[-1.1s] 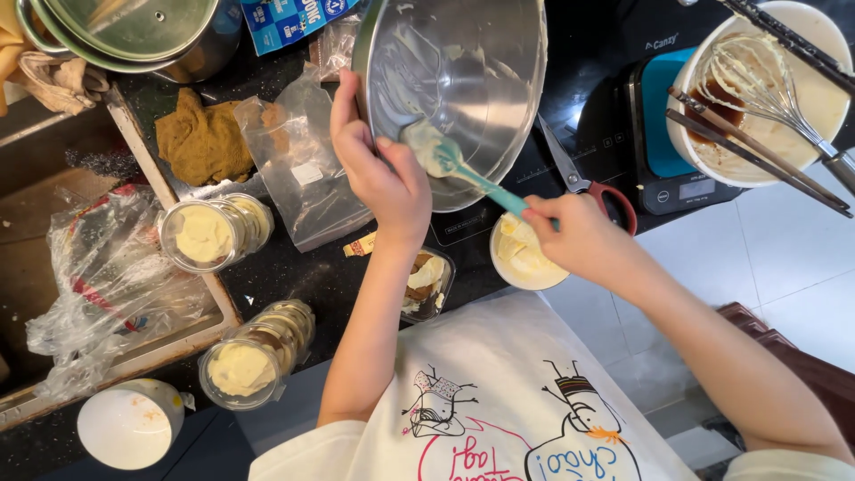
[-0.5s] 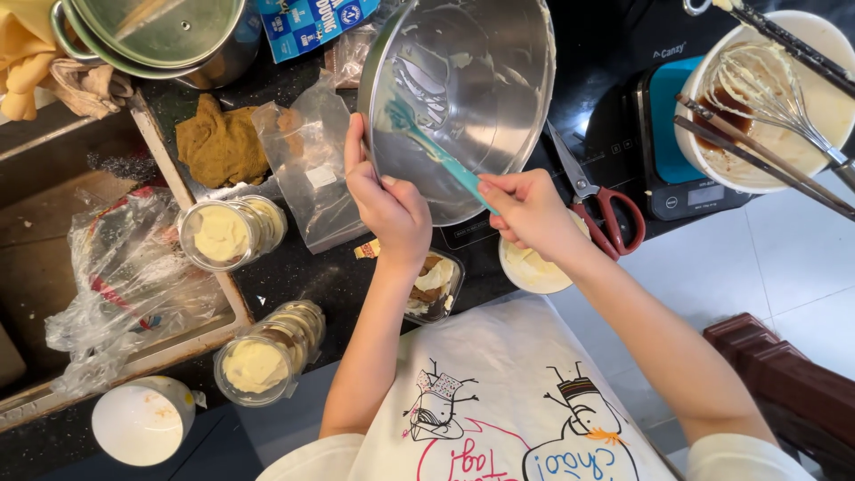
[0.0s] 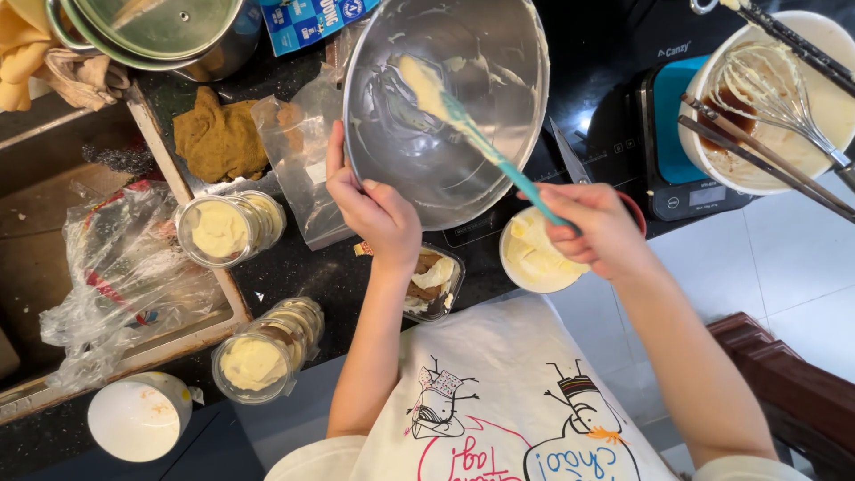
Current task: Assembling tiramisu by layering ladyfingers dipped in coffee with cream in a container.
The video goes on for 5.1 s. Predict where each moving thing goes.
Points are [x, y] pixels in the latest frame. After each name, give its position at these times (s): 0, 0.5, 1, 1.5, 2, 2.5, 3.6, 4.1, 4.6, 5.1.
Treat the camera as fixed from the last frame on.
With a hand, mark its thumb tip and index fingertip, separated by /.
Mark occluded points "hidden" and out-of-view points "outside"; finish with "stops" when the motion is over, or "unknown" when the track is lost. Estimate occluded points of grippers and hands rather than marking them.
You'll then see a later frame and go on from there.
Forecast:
large stainless steel mixing bowl: [446, 107] [451, 110] [451, 110] [459, 114] [432, 111] [442, 110] [461, 118] [481, 115] [479, 100] [479, 100]
teal silicone spatula: [478, 140] [512, 165] [441, 212] [455, 178] [492, 153] [455, 162] [480, 114] [549, 186] [494, 269] [474, 273]
left hand: [368, 179]/[366, 171] [380, 168]/[375, 156] [386, 180]/[382, 175] [389, 187]/[385, 182] [349, 174]/[346, 164] [365, 165]/[362, 159] [359, 167]/[359, 158] [368, 163]/[351, 138] [415, 326]/[365, 323] [449, 272]/[359, 283]
right hand: [547, 196]/[523, 200] [560, 215]/[561, 202] [479, 248]/[467, 243] [500, 205]/[475, 214] [562, 214]/[533, 214] [505, 205]/[503, 192] [543, 172]/[534, 154] [623, 245]/[607, 226] [583, 293]/[570, 276] [548, 295]/[523, 280]

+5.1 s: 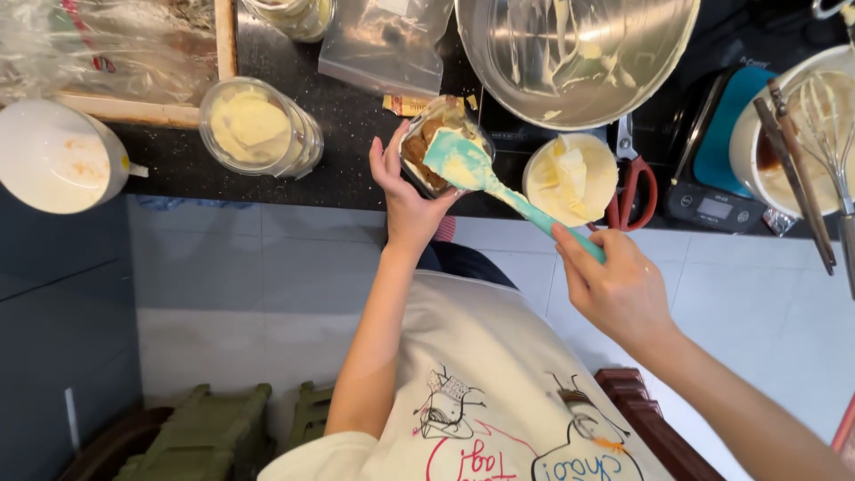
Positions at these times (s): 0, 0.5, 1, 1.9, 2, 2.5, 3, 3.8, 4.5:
large stainless steel mixing bowl: [577, 33] [577, 33] [577, 33] [577, 33] [526, 64] [508, 42] [513, 29] [495, 11] [490, 15]
teal silicone spatula: [508, 196] [522, 203] [608, 169] outside outside [667, 14] [514, 132] [459, 104] [531, 109]
left hand: [468, 187]/[378, 141] [461, 187]/[381, 142] [465, 204]/[380, 137] [423, 73]/[408, 78] [423, 55]/[413, 53] outside outside outside outside
right hand: [566, 254]/[556, 227] [609, 265]/[580, 223] [708, 241]/[690, 209] outside outside [784, 59]/[746, 28] [553, 204]/[549, 197] [485, 186]/[494, 167] [563, 166]/[560, 158]

